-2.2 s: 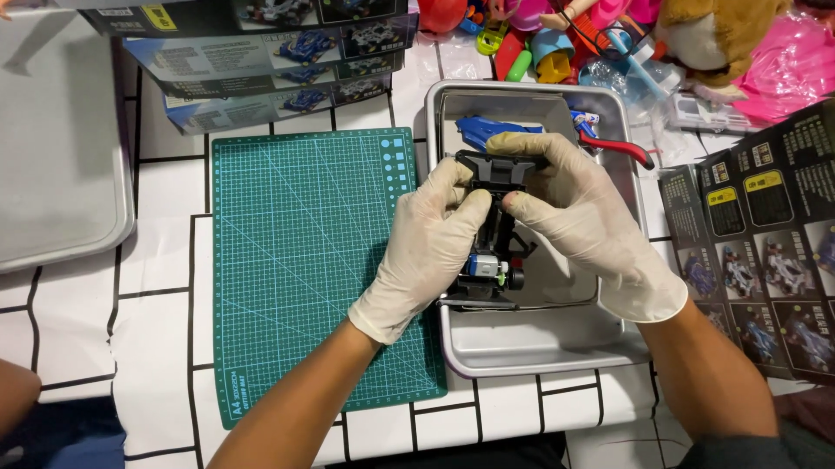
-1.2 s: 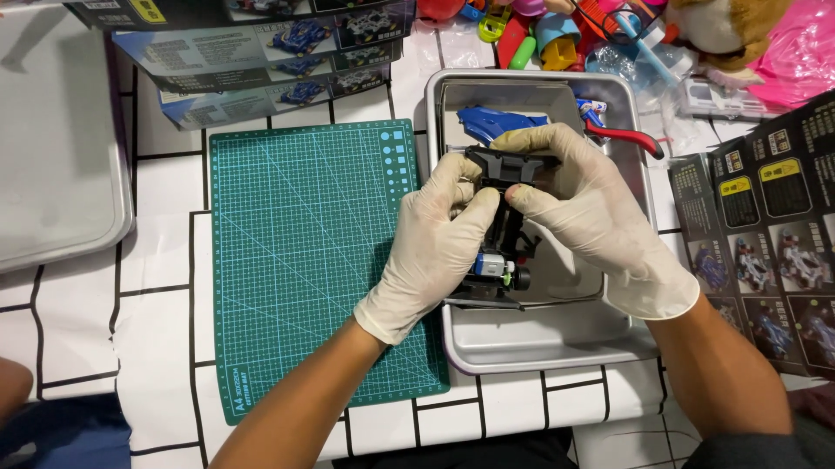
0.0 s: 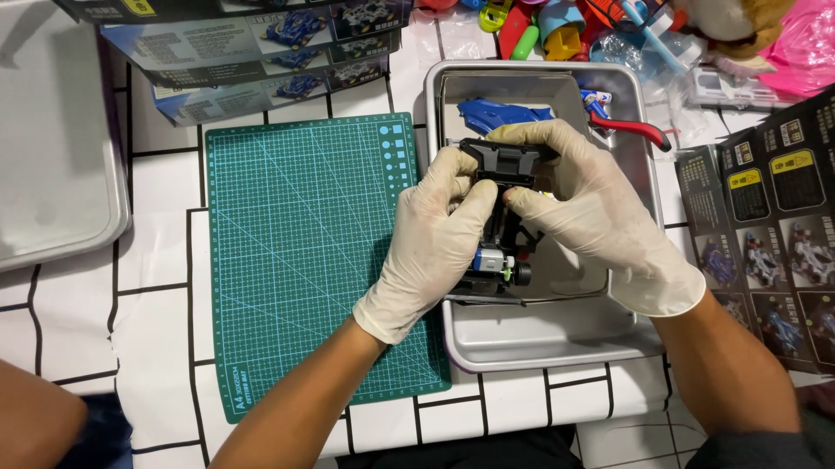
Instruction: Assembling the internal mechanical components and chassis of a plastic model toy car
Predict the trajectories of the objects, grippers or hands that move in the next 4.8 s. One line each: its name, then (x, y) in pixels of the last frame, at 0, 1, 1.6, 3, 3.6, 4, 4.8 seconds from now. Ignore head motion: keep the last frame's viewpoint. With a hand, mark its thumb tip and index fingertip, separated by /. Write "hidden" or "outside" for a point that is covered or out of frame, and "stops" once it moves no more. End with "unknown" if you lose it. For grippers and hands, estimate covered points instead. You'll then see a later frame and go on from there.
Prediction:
black toy car chassis with motor: (498, 220) (498, 218) (500, 214) (455, 183) (450, 179) (409, 150) (417, 153)
left hand: (488, 185)/(480, 190) (487, 184)/(477, 204) (487, 200)/(498, 183) (443, 155)/(442, 128) (439, 150)/(434, 123) (385, 124)/(376, 92) (396, 131)/(392, 98)
right hand: (498, 193)/(494, 142) (500, 191)/(495, 135) (503, 183)/(501, 128) (533, 144)/(537, 119) (521, 184)/(516, 161) (504, 196)/(463, 153) (465, 287)/(453, 235)

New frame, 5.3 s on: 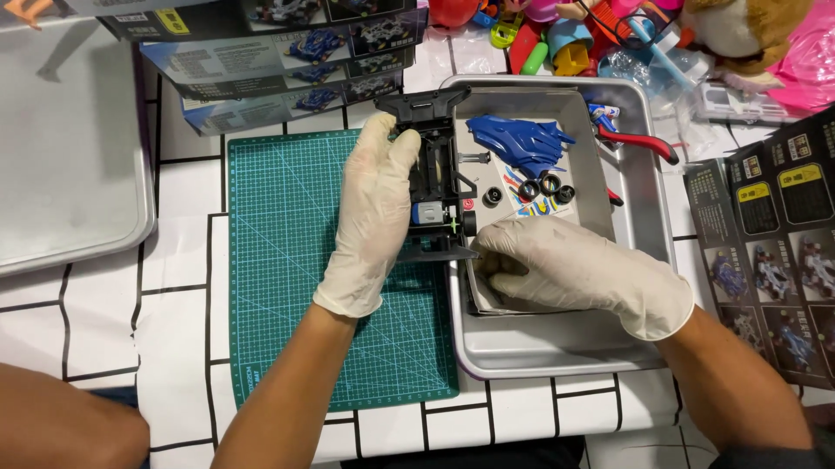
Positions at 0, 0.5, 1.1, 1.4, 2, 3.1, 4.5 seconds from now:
black toy car chassis with motor: (429, 176) (438, 181) (445, 191) (447, 198) (451, 209) (465, 205) (479, 210)
left hand: (404, 145)/(413, 132) (420, 146)/(425, 139) (433, 147)/(423, 166) (439, 153)/(420, 172) (438, 157)/(420, 183) (447, 175)/(453, 146) (465, 185)/(464, 145)
right hand: (498, 284)/(478, 261) (490, 293)/(466, 291) (516, 212)/(491, 204) (522, 184)/(505, 165) (511, 187)/(513, 176) (523, 178)/(533, 159) (518, 182)/(517, 158)

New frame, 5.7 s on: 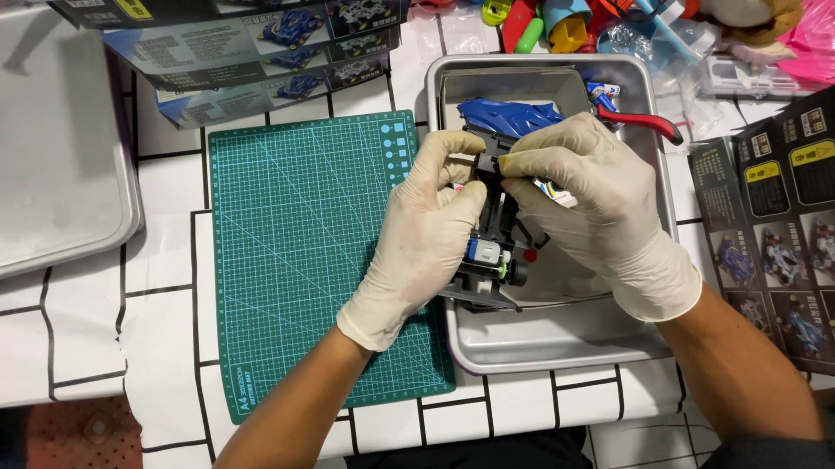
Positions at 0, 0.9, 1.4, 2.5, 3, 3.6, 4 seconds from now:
left hand: (478, 190)/(487, 153) (467, 172)/(471, 156) (468, 171)/(470, 156) (475, 171)/(475, 145) (477, 166)/(435, 88) (482, 172)/(472, 198) (469, 162)/(463, 178)
right hand: (505, 166)/(508, 167) (524, 157)/(532, 136) (519, 161)/(564, 214) (513, 160)/(532, 214) (518, 156)/(535, 205) (510, 168)/(533, 222) (518, 159)/(544, 193)

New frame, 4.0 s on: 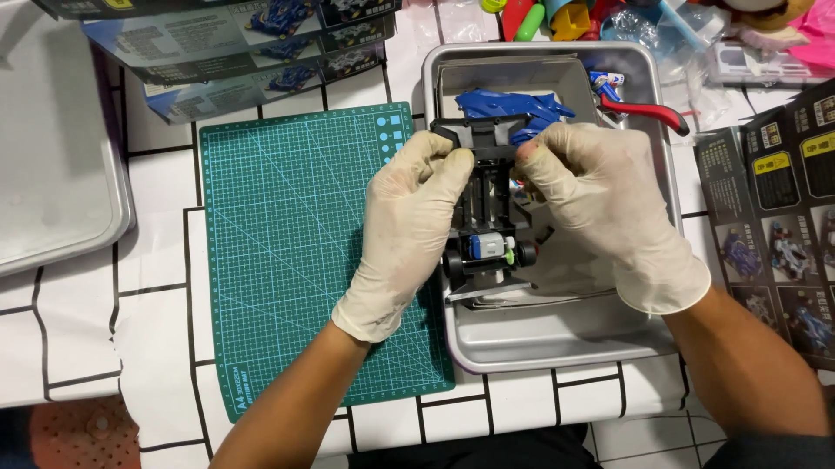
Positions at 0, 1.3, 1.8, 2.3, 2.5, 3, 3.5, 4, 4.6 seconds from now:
black toy car chassis with motor: (487, 206) (474, 197) (491, 213) (416, 162) (416, 165) (429, 173) (427, 170) (443, 184) (459, 193)
small black plastic gear cover: (492, 154) (474, 144) (489, 155) (408, 109) (407, 111) (430, 118) (425, 116) (451, 133) (468, 142)
left hand: (467, 155)/(461, 172) (452, 147)/(437, 163) (485, 165)/(487, 170) (397, 123)/(374, 90) (395, 121)/(364, 91) (411, 128)/(392, 100) (407, 127)/(381, 98) (426, 140)/(410, 112) (443, 152)/(424, 119)
right hand: (518, 152)/(545, 187) (532, 152)/(530, 116) (513, 160)/(515, 139) (529, 139)/(521, 127) (502, 185)/(487, 153) (510, 204)/(491, 196) (505, 212)/(500, 207) (525, 143)/(505, 145) (520, 143)/(533, 130)

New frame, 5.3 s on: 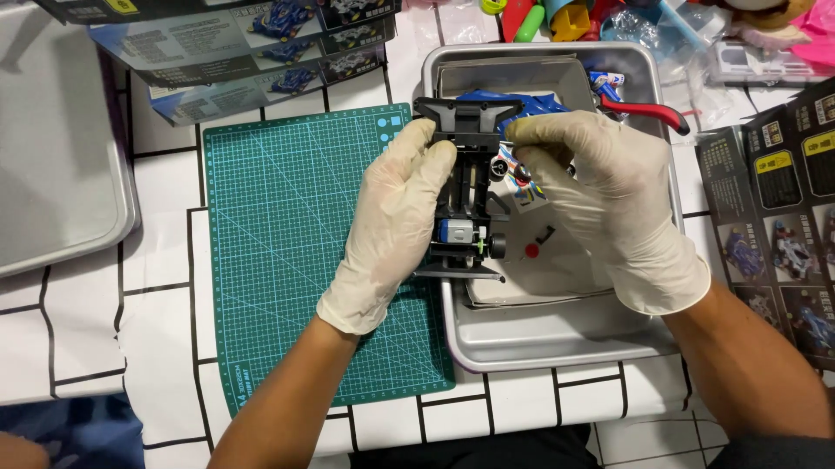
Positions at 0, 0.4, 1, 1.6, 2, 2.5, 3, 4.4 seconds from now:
black toy car chassis with motor: (463, 190) (473, 184) (480, 186) (488, 187) (488, 188) (491, 189) (491, 188) (459, 172)
small black plastic gear cover: (468, 139) (474, 137) (482, 143) (489, 146) (488, 146) (491, 147) (494, 146) (460, 123)
thin metal axle: (506, 141) (511, 135) (514, 139) (503, 141) (499, 143) (502, 145) (511, 142) (462, 123)
left hand: (447, 151)/(428, 120) (461, 149)/(464, 137) (469, 158)/(476, 130) (476, 164)/(473, 134) (474, 164)/(471, 132) (478, 166)/(474, 131) (482, 169)/(468, 127) (448, 140)/(449, 112)
right hand: (524, 139)/(521, 133) (527, 134)/(527, 115) (524, 142)/(526, 120) (527, 140)/(530, 130) (531, 127)/(529, 134) (531, 133)/(534, 132) (549, 127)/(540, 133) (530, 136)/(523, 121)

